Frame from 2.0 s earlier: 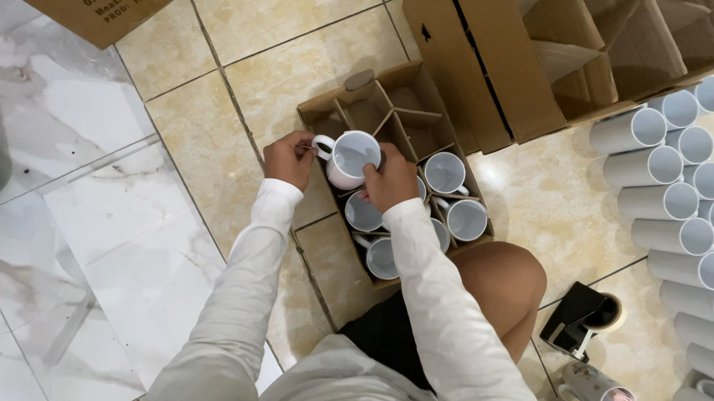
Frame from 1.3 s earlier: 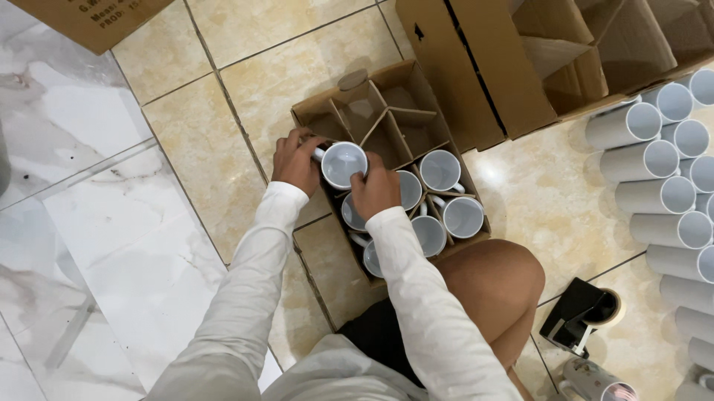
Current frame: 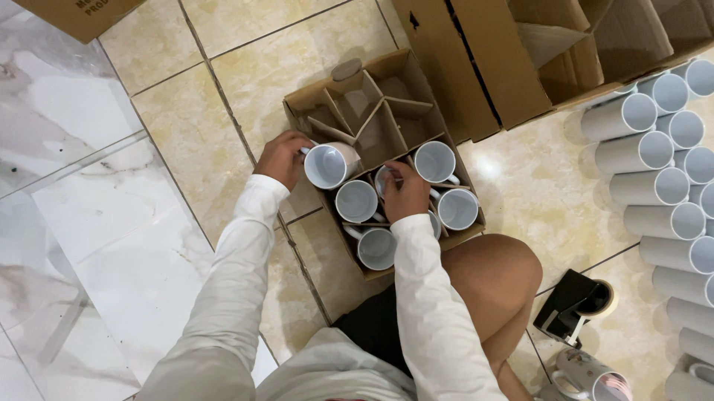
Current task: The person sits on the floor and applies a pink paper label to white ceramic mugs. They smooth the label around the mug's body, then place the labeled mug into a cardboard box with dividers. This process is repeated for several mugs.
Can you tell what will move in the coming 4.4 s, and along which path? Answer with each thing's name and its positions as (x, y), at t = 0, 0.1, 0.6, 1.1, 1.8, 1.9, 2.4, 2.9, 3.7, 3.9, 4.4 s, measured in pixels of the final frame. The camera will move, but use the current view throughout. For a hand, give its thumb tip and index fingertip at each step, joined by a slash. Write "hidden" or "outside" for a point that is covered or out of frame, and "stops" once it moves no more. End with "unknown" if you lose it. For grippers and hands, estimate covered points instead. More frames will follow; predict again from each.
white ceramic mug: (329, 165) (331, 166) (334, 165) (332, 161) (338, 158) (337, 157) (341, 158) (342, 159) (333, 152) (336, 155) (335, 160)
left hand: (304, 157)/(316, 149) (306, 156)/(316, 150) (312, 151)/(319, 150) (307, 147)/(314, 143) (314, 142)/(321, 140) (314, 142)/(322, 138) (318, 146)/(323, 144) (318, 154)/(326, 150) (312, 129)/(328, 124) (312, 131)/(325, 123) (304, 139)/(317, 136)
right hand: (390, 176)/(387, 164) (386, 177)/(385, 165) (381, 179)/(378, 167) (362, 176)/(364, 159) (368, 161)/(370, 153) (369, 163)/(371, 154) (369, 161)/(370, 155) (366, 162)/(368, 155) (338, 171)/(340, 162) (339, 171)/(348, 173) (341, 177)/(349, 173)

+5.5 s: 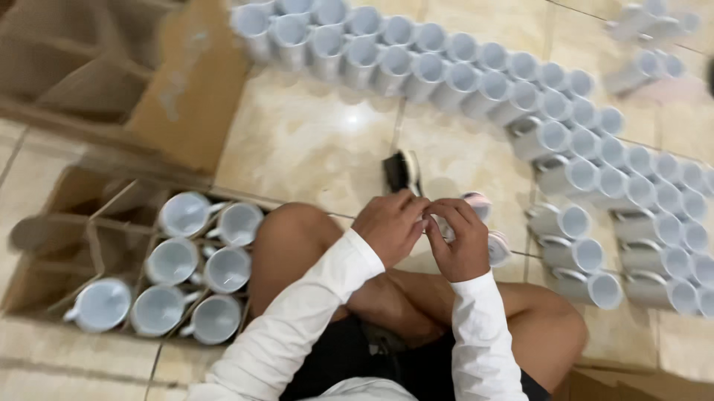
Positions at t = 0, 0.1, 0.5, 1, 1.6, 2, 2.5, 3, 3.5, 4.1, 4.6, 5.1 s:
white ceramic mug: (591, 288) (591, 288) (616, 267) (595, 294) (465, 236) (407, 195) (437, 172) (425, 177) (434, 170) (438, 182) (437, 184) (445, 185)
pink paper label: hidden hidden hidden hidden hidden hidden hidden (460, 194) (438, 171) (436, 185) (436, 188) (445, 190)
left hand: (425, 223)/(427, 204) (502, 240)/(508, 223) (583, 273)/(594, 263) (565, 293)/(574, 291) (463, 227)/(452, 206) (385, 171)/(377, 189) (428, 164)/(429, 168) (417, 170)/(418, 171) (423, 175)/(426, 170) (434, 188)/(433, 181) (433, 193)/(434, 183) (442, 206)/(433, 156)
right hand: (427, 220)/(424, 213) (511, 234)/(510, 228) (586, 285)/(599, 273) (569, 300)/(572, 300) (471, 226)/(459, 220) (447, 187)/(416, 182) (466, 208)/(470, 193) (474, 197)/(479, 195) (417, 198)/(418, 185) (433, 198)/(448, 180) (436, 211)/(447, 186) (443, 215)/(460, 192)

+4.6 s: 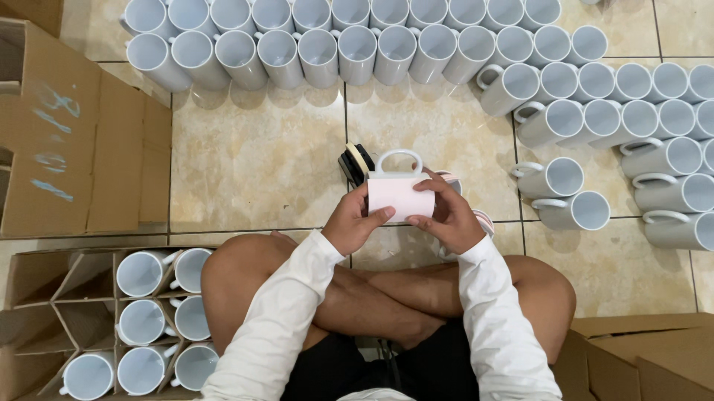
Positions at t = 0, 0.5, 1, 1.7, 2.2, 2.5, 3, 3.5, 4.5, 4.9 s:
white ceramic mug: (400, 196) (405, 201) (408, 206) (409, 207) (394, 201) (357, 170) (359, 171) (367, 175) (397, 204) (399, 205)
pink paper label: (402, 197) (410, 203) (411, 209) (412, 210) (399, 203) (358, 172) (360, 172) (369, 177) (406, 211) (408, 212)
left hand: (395, 209)/(396, 195) (405, 228)/(386, 167) (401, 237)/(397, 185) (399, 237)/(397, 190) (388, 229)/(381, 182) (357, 200)/(330, 157) (361, 202)/(332, 160) (369, 207)/(343, 163) (394, 228)/(404, 197) (397, 230)/(404, 198)
right hand: (410, 220)/(417, 188) (415, 229)/(429, 199) (416, 236)/(431, 203) (418, 238)/(434, 207) (427, 234)/(433, 179) (387, 202)/(389, 192) (385, 204)/(389, 205) (392, 224)/(402, 213) (419, 197)/(420, 194) (418, 197)/(421, 192)

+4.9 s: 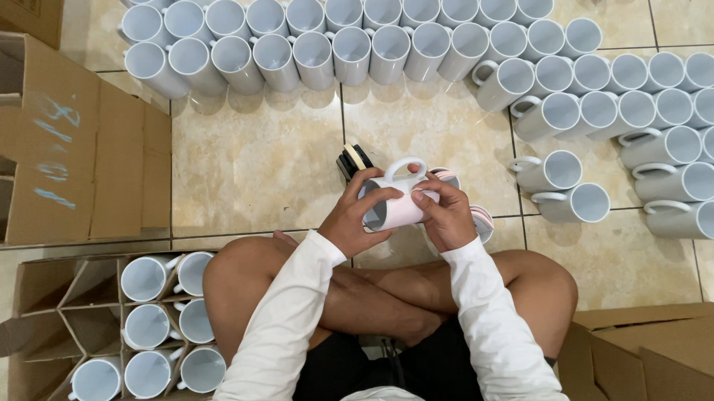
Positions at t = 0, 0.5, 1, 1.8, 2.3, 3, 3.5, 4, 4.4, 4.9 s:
white ceramic mug: (395, 203) (395, 204) (397, 206) (399, 197) (374, 176) (364, 176) (353, 168) (370, 168) (386, 174) (389, 182)
pink paper label: (404, 209) (404, 212) (406, 213) (398, 199) (374, 177) (367, 180) (354, 169) (371, 170) (388, 178) (393, 184)
left hand: (394, 227)/(399, 195) (395, 231)/(402, 199) (398, 232)/(401, 203) (390, 227)/(376, 184) (375, 207)/(348, 165) (370, 209)/(340, 171) (358, 198)/(322, 159) (377, 199)/(343, 163) (390, 205)/(362, 168) (393, 211)/(371, 174)
right hand: (414, 194)/(417, 189) (410, 194)/(414, 190) (409, 196)/(415, 183) (445, 190)/(439, 172) (416, 186)/(417, 175) (385, 200)/(388, 199) (393, 221)/(402, 213) (413, 205)/(412, 204) (410, 203)/(443, 172) (401, 202)/(435, 183)

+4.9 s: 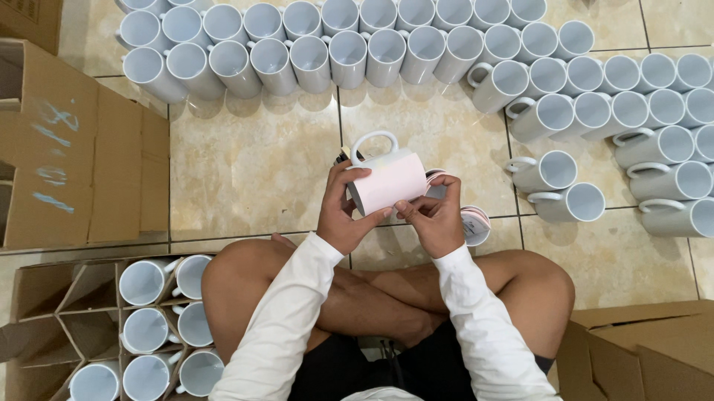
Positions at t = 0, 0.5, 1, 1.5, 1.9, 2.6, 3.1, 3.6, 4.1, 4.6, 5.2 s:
white ceramic mug: (386, 183) (390, 183) (393, 185) (393, 186) (385, 201) (373, 191) (383, 189) (383, 190) (392, 199) (392, 203) (397, 203)
pink paper label: hidden hidden hidden hidden (468, 227) (472, 225) (457, 216) (378, 188) (393, 199) (393, 204) (399, 205)
left hand: (390, 211)/(368, 175) (390, 211)/(365, 171) (388, 207)/(355, 158) (396, 214)/(388, 194) (375, 198)/(378, 193) (370, 196)/(365, 184) (363, 185)/(374, 176) (386, 204)/(383, 189) (388, 208)/(384, 194) (392, 219)/(385, 200) (387, 213)/(371, 213)
right hand: (398, 203)/(432, 183) (400, 198)/(427, 157) (393, 212)/(409, 180) (411, 209)/(417, 192) (465, 214)/(473, 204) (488, 222)/(488, 217) (439, 197)/(445, 203) (391, 208)/(386, 188) (397, 218)/(403, 184) (411, 222)/(409, 191) (412, 229)/(418, 190)

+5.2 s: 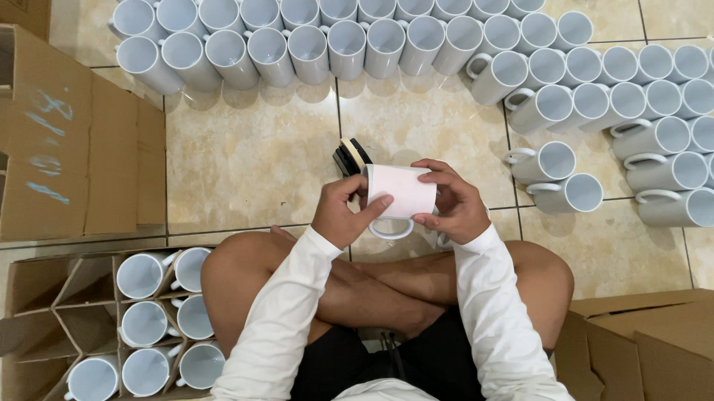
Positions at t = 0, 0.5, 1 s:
left hand: (390, 201)/(374, 201) (394, 227)/(385, 168) (396, 228)/(386, 171)

